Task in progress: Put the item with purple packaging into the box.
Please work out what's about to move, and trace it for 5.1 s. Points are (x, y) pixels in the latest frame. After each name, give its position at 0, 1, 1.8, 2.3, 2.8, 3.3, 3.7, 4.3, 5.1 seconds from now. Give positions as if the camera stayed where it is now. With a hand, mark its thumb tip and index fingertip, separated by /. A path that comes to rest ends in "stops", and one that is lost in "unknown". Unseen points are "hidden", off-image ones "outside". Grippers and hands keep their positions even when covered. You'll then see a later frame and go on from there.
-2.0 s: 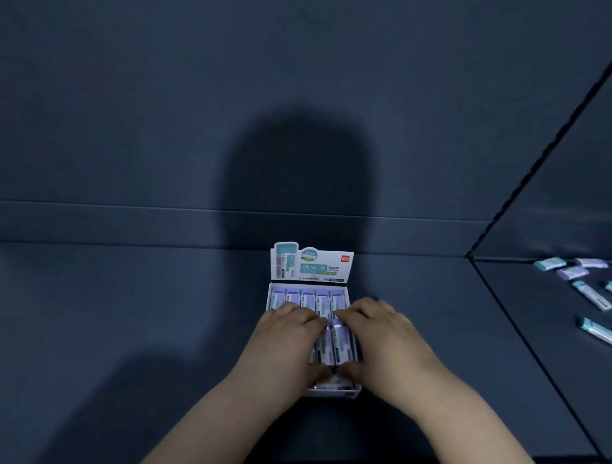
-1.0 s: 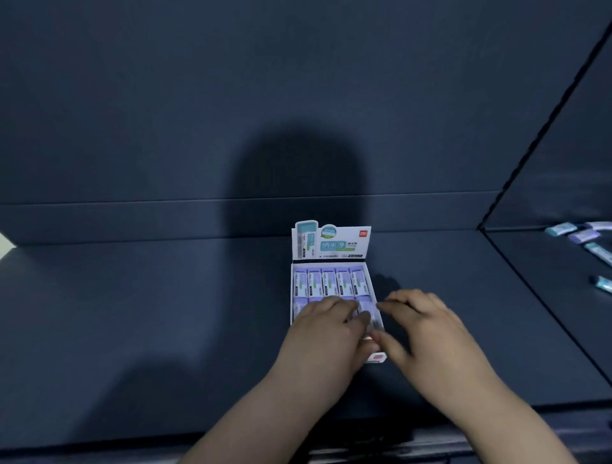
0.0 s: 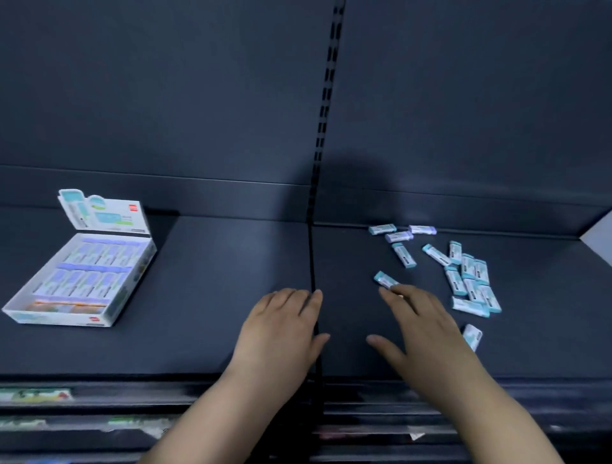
purple-wrapped eraser: (399, 236) (399, 236) (404, 236) (410, 225) (404, 268) (392, 333) (392, 329) (314, 312) (176, 317)
purple-wrapped eraser: (423, 230) (423, 230) (420, 231) (440, 216) (435, 283) (435, 321) (427, 323) (348, 310) (218, 314)
left hand: (334, 322)/(326, 270) (384, 277)/(378, 239) (395, 235)/(394, 230) (410, 226)/(402, 216) (407, 269)/(405, 254) (390, 300)/(369, 298) (397, 327)/(397, 307) (309, 333)/(314, 312) (174, 327)/(184, 308)
right hand: (365, 331)/(378, 278) (420, 279)/(427, 244) (438, 233)/(424, 226) (444, 209)/(448, 200) (416, 266)/(422, 266) (416, 301)/(418, 298) (423, 326)/(415, 309) (341, 317)/(339, 303) (215, 329)/(209, 305)

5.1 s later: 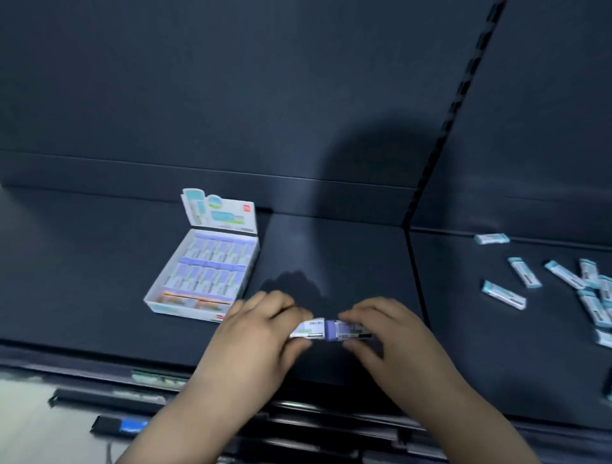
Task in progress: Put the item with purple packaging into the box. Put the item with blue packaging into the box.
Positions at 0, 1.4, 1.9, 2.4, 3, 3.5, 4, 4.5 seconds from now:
purple-wrapped eraser: (308, 329) (179, 300) (180, 298) (178, 298) (177, 297) (177, 297) hidden hidden
purple-wrapped eraser: (346, 330) (203, 304) (198, 301) (204, 303) (212, 306) (212, 306) hidden hidden
left hand: (309, 340)/(310, 320) (171, 281)/(187, 286) (184, 287)/(189, 282) (222, 316)/(229, 290) (460, 448)/(439, 381) (516, 375)/(505, 320) (537, 336)/(526, 291) outside
right hand: (342, 345)/(336, 319) (218, 295)/(208, 295) (205, 295)/(205, 295) (232, 296)/(250, 262) (496, 418)/(506, 350) (562, 378)/(566, 322) (584, 338)/(585, 302) outside

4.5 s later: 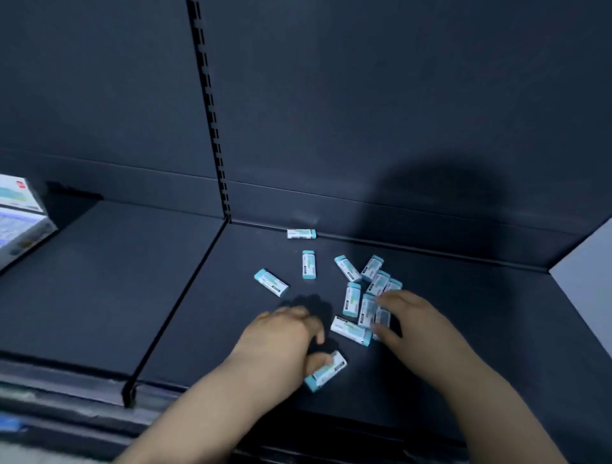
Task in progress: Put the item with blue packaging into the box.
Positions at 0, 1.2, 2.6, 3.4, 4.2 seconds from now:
blue-wrapped eraser: (326, 370) (304, 315) (291, 325) (295, 327) (228, 309)
blue-wrapped eraser: (271, 282) (271, 282) (311, 304) (312, 338) (253, 311)
left hand: (337, 349)/(328, 325) (274, 323)/(294, 297) (305, 298)/(321, 289) (302, 348)/(310, 296) (222, 353)/(229, 296)
right hand: (369, 317)/(368, 287) (311, 332)/(318, 336) (318, 316)/(321, 282) (300, 362)/(307, 299) (235, 334)/(250, 277)

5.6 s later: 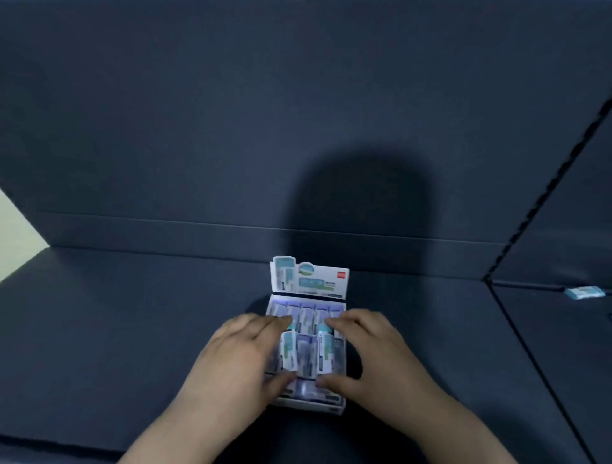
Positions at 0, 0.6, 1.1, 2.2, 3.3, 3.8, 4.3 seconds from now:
blue-wrapped eraser: (288, 347) (292, 328) (277, 332) stops
blue-wrapped eraser: (325, 348) (308, 339) (296, 333) stops
left hand: (288, 406)/(287, 338) (299, 340)/(308, 281) (474, 373)/(466, 310) outside outside outside outside
right hand: (311, 376)/(319, 306) (294, 363)/(320, 298) (474, 403)/(475, 324) outside outside outside outside

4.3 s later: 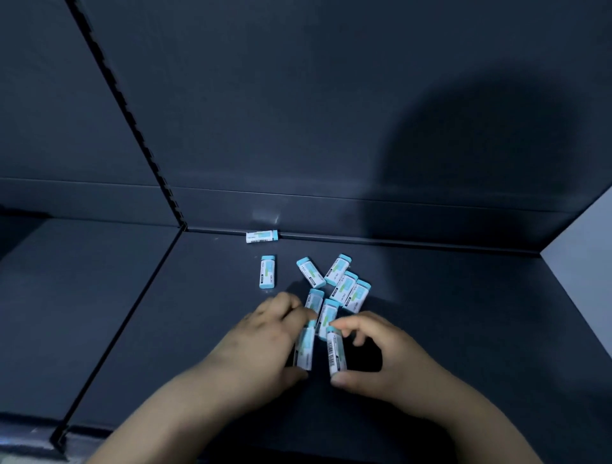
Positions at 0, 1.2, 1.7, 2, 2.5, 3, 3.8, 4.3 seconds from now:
blue-wrapped eraser: (305, 346) (153, 343) (7, 326) outside outside stops
blue-wrapped eraser: (336, 352) (167, 340) (0, 324) outside outside stops
left hand: (317, 361)/(326, 299) (145, 357)/(172, 298) outside/(3, 308) outside outside outside (77, 349)/(100, 292) (114, 341)/(140, 279)
right hand: (326, 385)/(325, 332) (132, 359)/(158, 302) outside outside outside outside (37, 355)/(94, 286) (120, 341)/(164, 284)

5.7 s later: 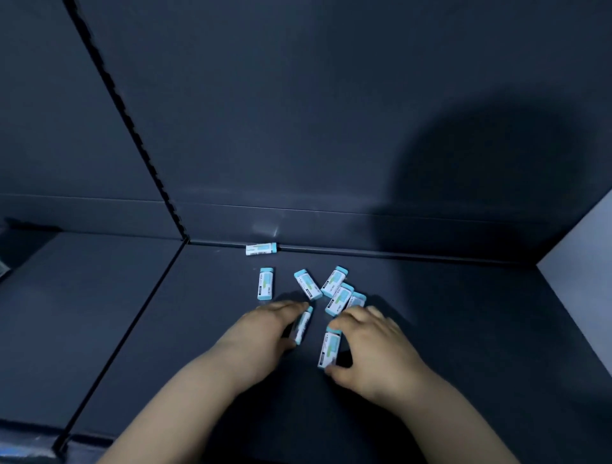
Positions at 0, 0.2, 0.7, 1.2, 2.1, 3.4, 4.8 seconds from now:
blue-wrapped eraser: (302, 325) (299, 325) (301, 336) (290, 349) (105, 362) outside outside
blue-wrapped eraser: (330, 348) (327, 349) (328, 342) (322, 367) (91, 370) outside outside
left hand: (297, 335)/(313, 292) (293, 332)/(314, 294) (308, 349)/(323, 302) (287, 364)/(305, 308) (117, 399)/(144, 329) outside (67, 307)/(88, 261)
right hand: (319, 356)/(319, 314) (320, 355)/(321, 318) (324, 368)/(329, 312) (314, 379)/(317, 322) (128, 386)/(128, 329) outside (60, 315)/(93, 264)

